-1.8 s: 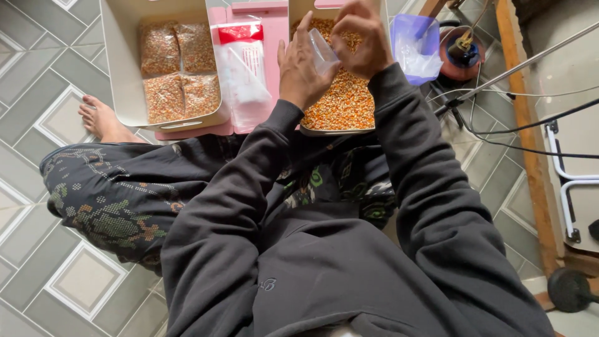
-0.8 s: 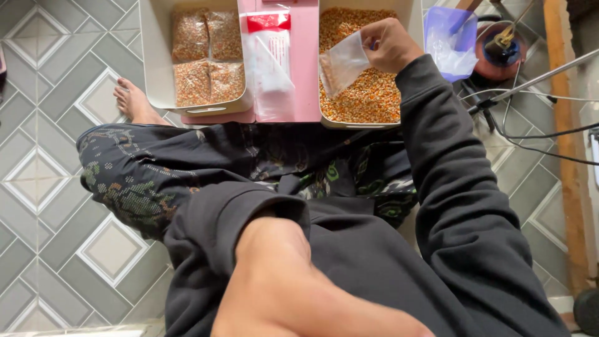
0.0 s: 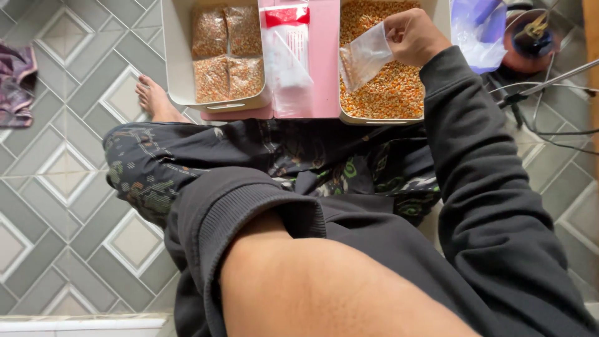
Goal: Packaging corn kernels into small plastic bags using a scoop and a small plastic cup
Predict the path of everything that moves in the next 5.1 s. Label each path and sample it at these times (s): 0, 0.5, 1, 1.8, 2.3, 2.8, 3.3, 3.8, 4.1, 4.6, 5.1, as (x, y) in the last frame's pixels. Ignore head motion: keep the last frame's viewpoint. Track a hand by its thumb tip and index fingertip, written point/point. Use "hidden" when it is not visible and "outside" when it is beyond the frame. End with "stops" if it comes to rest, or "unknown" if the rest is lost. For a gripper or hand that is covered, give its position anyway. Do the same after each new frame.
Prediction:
small clear plastic bag: (365, 57) (364, 59) (366, 56) (378, 47) (378, 51) (388, 57) (387, 52) (393, 50) (389, 46) (379, 35) (380, 38)
left hand: (167, 101)/(159, 101) (409, 276)/(402, 320) outside/(389, 325) (397, 76)/outside (390, 67)/outside (400, 90)/(391, 3) (405, 85)/(397, 33) (404, 73)/(394, 38) (401, 66)/(392, 38) (397, 52)/(373, 29) (395, 52)/(371, 33)
right hand: (380, 41)/(374, 43) (385, 41)/(374, 44) (384, 45)/(375, 44) (379, 38)/(371, 35) (379, 51)/(370, 46) (390, 76)/(393, 53) (395, 70)/(389, 50) (407, 2)/(404, 6) (393, 54)/(395, 41) (403, 40)/(404, 34) (404, 10)/(400, 27)

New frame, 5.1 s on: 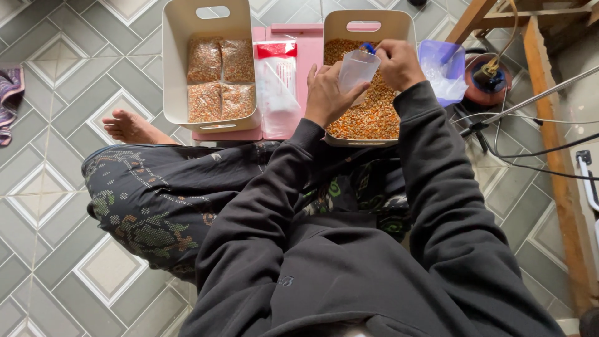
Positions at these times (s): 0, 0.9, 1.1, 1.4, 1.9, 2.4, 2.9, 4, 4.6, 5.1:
small clear plastic bag: (358, 72) (359, 77) (359, 77) (359, 66) (361, 69) (360, 69) (357, 62) (362, 46) (365, 57) (364, 64)
small blue scoop: (370, 49) (368, 43) (373, 42) (377, 39) (384, 33) (385, 28) (376, 86) hidden hidden (378, 63)
left hand: (371, 84)/(350, 68) (366, 84)/(353, 74) (366, 83)/(352, 75) (362, 73)/(353, 62) (362, 73)/(352, 65) (360, 72)/(351, 65) (359, 72)/(351, 60) (374, 60)/(371, 54) (371, 69)/(371, 64) (367, 76)/(367, 71)
right hand: (377, 50)/(374, 64) (371, 46)/(369, 43) (377, 45)/(374, 42) (378, 75)/(373, 79) (394, 37)/(390, 43) (396, 34)/(392, 35) (384, 49)/(381, 56) (372, 68)/(368, 59) (365, 76)/(364, 63) (382, 65)/(384, 61)

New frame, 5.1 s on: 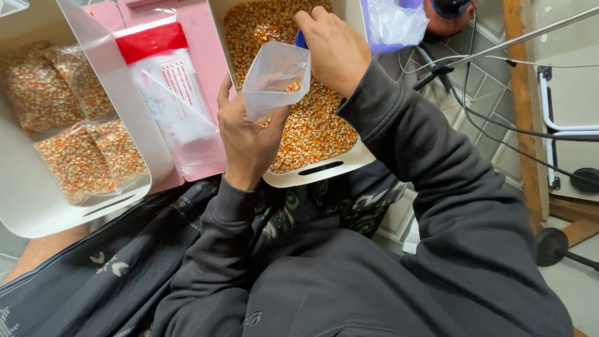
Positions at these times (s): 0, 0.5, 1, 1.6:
right hand: (306, 43)/(307, 37) (298, 74)/(301, 70) (280, 102)/(286, 72) (287, 74)/(292, 65)

